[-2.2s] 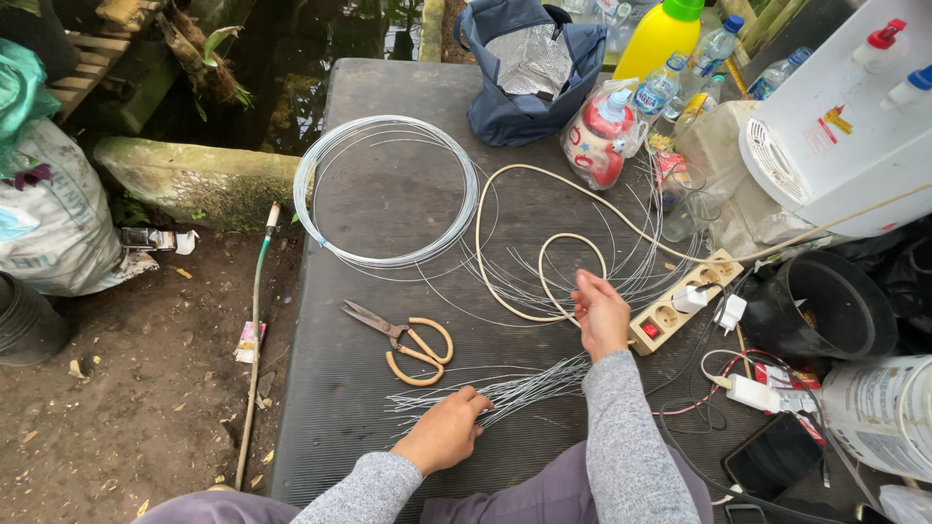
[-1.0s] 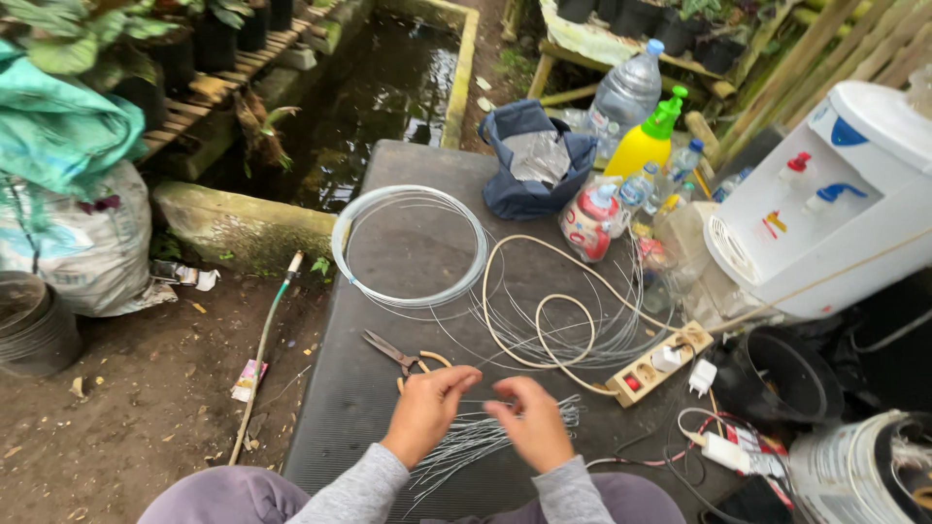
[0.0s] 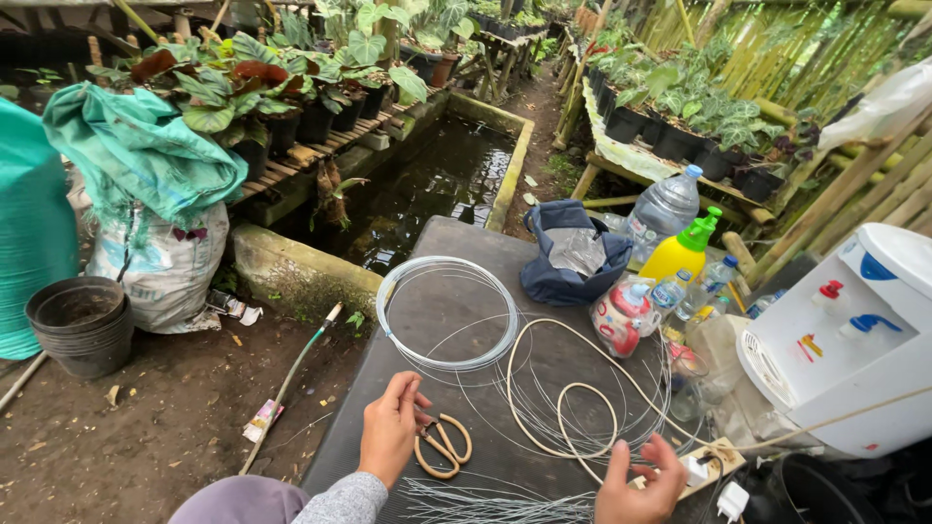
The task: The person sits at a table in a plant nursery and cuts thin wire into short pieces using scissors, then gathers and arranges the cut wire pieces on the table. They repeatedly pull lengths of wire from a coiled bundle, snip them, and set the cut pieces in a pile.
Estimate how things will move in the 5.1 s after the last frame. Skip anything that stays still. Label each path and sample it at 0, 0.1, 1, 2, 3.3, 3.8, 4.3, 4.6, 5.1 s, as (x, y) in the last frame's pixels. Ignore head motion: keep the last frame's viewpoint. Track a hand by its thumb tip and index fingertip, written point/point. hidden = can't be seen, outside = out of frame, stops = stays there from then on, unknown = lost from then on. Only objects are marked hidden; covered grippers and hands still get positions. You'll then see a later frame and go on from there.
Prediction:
thin wire piece: (536, 316) (535, 294) (516, 301) (519, 303) (492, 373) (492, 385) stops
left hand: (420, 374)/(428, 372) (422, 376)/(430, 372) (418, 384)/(432, 380) (462, 455)/(457, 387) (456, 484)/(460, 417) (454, 491)/(457, 428) (454, 497)/(460, 435) stops
right hand: (620, 439)/(657, 433) (612, 438)/(670, 433) (610, 436)/(599, 426) (517, 438)/(517, 427) (467, 473)/(461, 465) (462, 475)/(458, 469) (460, 479)/(454, 474) stops

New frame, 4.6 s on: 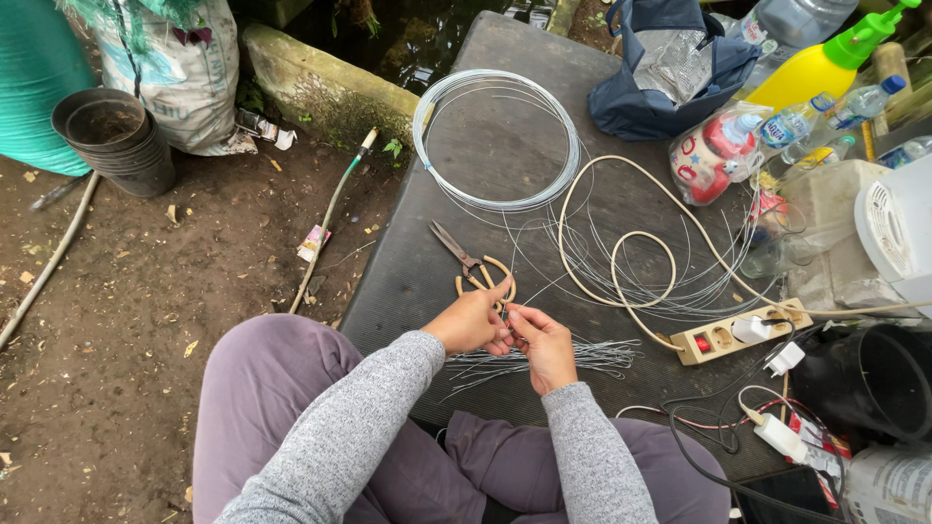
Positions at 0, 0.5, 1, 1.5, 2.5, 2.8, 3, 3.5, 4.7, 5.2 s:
thin wire piece: (553, 218) (555, 217) (555, 220) (561, 216) (563, 213) (563, 213) (563, 213) (555, 202) (530, 199) (529, 201)
left hand: (509, 329)/(515, 270) (511, 331)/(514, 275) (509, 334)/(512, 278) (511, 331)/(520, 275) (515, 328)/(521, 272) (516, 328)/(522, 272) (514, 329)/(521, 273) (523, 317)/(526, 260) (534, 311)/(531, 260) (531, 326)/(539, 257)
right hand: (513, 311)/(505, 304) (512, 311)/(503, 305) (512, 313)/(502, 309) (512, 316)/(507, 310) (516, 312)/(509, 306) (516, 310)/(508, 306) (517, 311)/(508, 305) (532, 299)/(513, 295) (538, 292)/(530, 293) (546, 288)/(538, 290)

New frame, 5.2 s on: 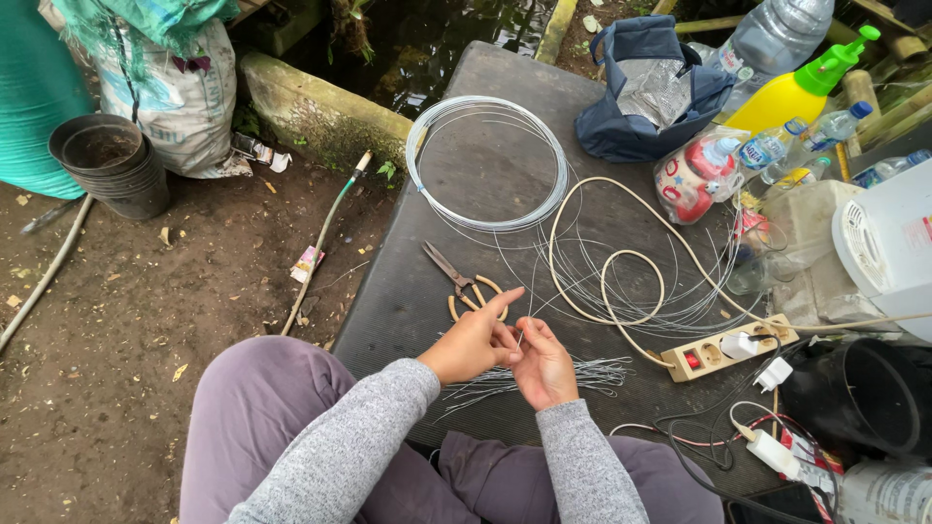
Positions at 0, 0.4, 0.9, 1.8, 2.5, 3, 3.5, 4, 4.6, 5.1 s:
thin wire piece: (513, 233) (508, 227) (499, 202) (422, 218) (404, 209) (419, 283) (412, 286) (496, 268) (488, 229) (486, 225)
left hand: (517, 359)/(523, 288) (516, 346)/(500, 275) (516, 295)/(511, 264) (452, 216)/(457, 256) (423, 204)/(434, 257) (328, 189)/(381, 233) (281, 155)/(340, 199) (419, 185)/(436, 189) (512, 280)/(512, 276) (515, 287)/(516, 280)
right hand: (531, 318)/(524, 321) (526, 313)/(522, 317) (496, 318)/(498, 327) (471, 343)/(480, 346) (469, 351)/(477, 356) (489, 366)/(497, 370) (483, 363)/(493, 371) (526, 334)/(531, 342) (525, 329)/(528, 339) (520, 331)/(523, 342)

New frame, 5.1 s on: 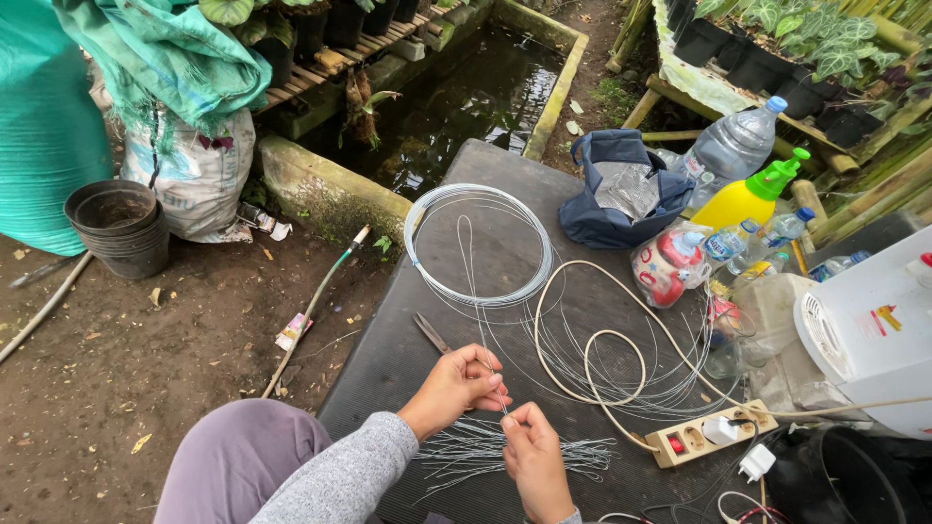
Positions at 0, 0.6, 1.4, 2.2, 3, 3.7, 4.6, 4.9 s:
thin wire piece: (476, 309) (475, 306) (441, 329) (434, 351) (441, 362) (445, 337) (446, 328) (449, 325)
left hand: (503, 372)/(504, 366) (501, 370)/(513, 347) (438, 301)/(458, 317) (400, 274)/(416, 290) (385, 271)/(409, 287) (460, 348)/(469, 355) (476, 368)/(487, 374) (486, 371)/(488, 385)
right hand: (507, 419)/(510, 431) (507, 420)/(509, 429) (495, 427)/(500, 438) (499, 443)/(507, 449) (508, 440)/(516, 444) (499, 441)/(506, 448) (500, 428)/(492, 437) (505, 426)/(503, 432)

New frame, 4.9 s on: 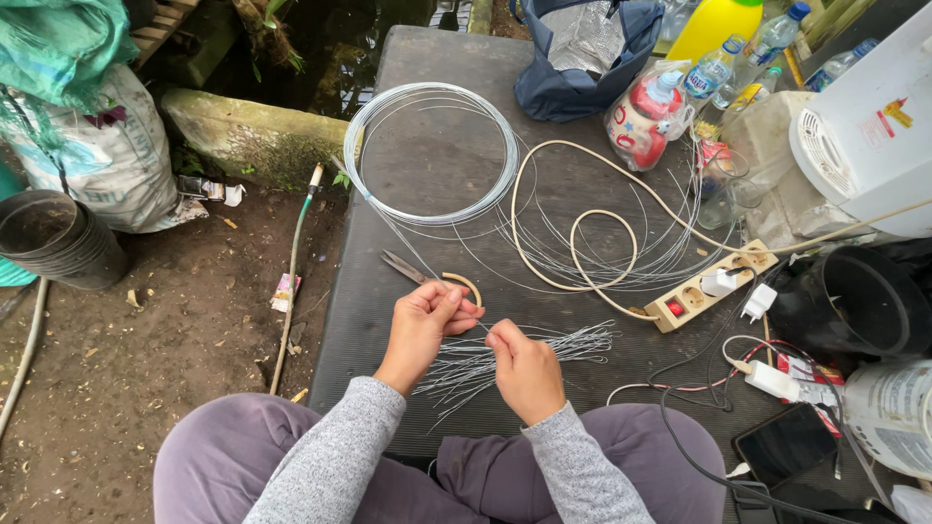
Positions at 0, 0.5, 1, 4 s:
thin wire piece: (408, 250) (419, 255) (522, 339) hidden
left hand: (459, 286)/(466, 300) (452, 290)/(462, 290) (472, 370)/(480, 364) (517, 352)/(476, 255)
right hand: (492, 334)/(492, 339) (472, 353)/(478, 351) (616, 331)/(625, 310) unknown

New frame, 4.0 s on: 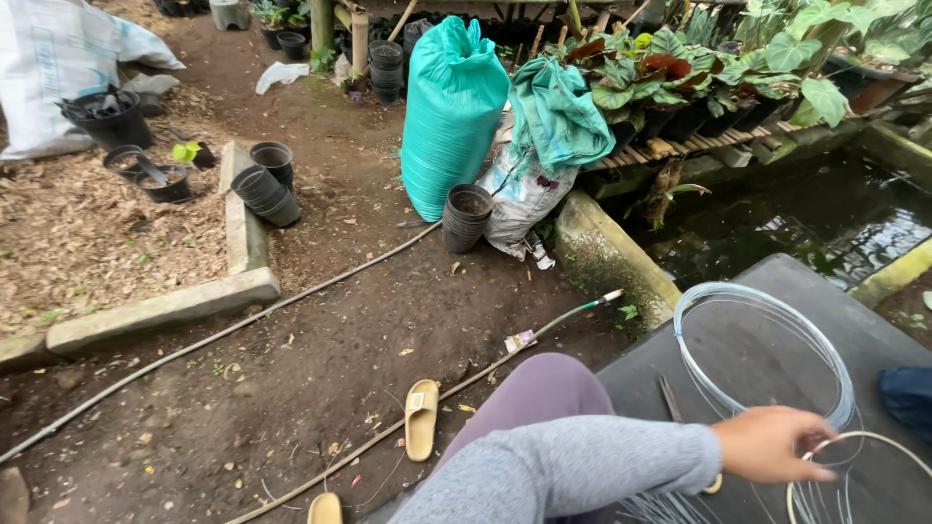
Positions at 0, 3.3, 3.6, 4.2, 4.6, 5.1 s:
thin wire piece: (845, 466) (878, 357) (870, 336) (916, 365) (897, 394) (890, 401)
left hand: (884, 495)/(884, 427) (763, 387)/(777, 390) (753, 409)/(774, 376) (748, 449)/(777, 399) (728, 464)/(764, 421) (723, 477)/(763, 435)

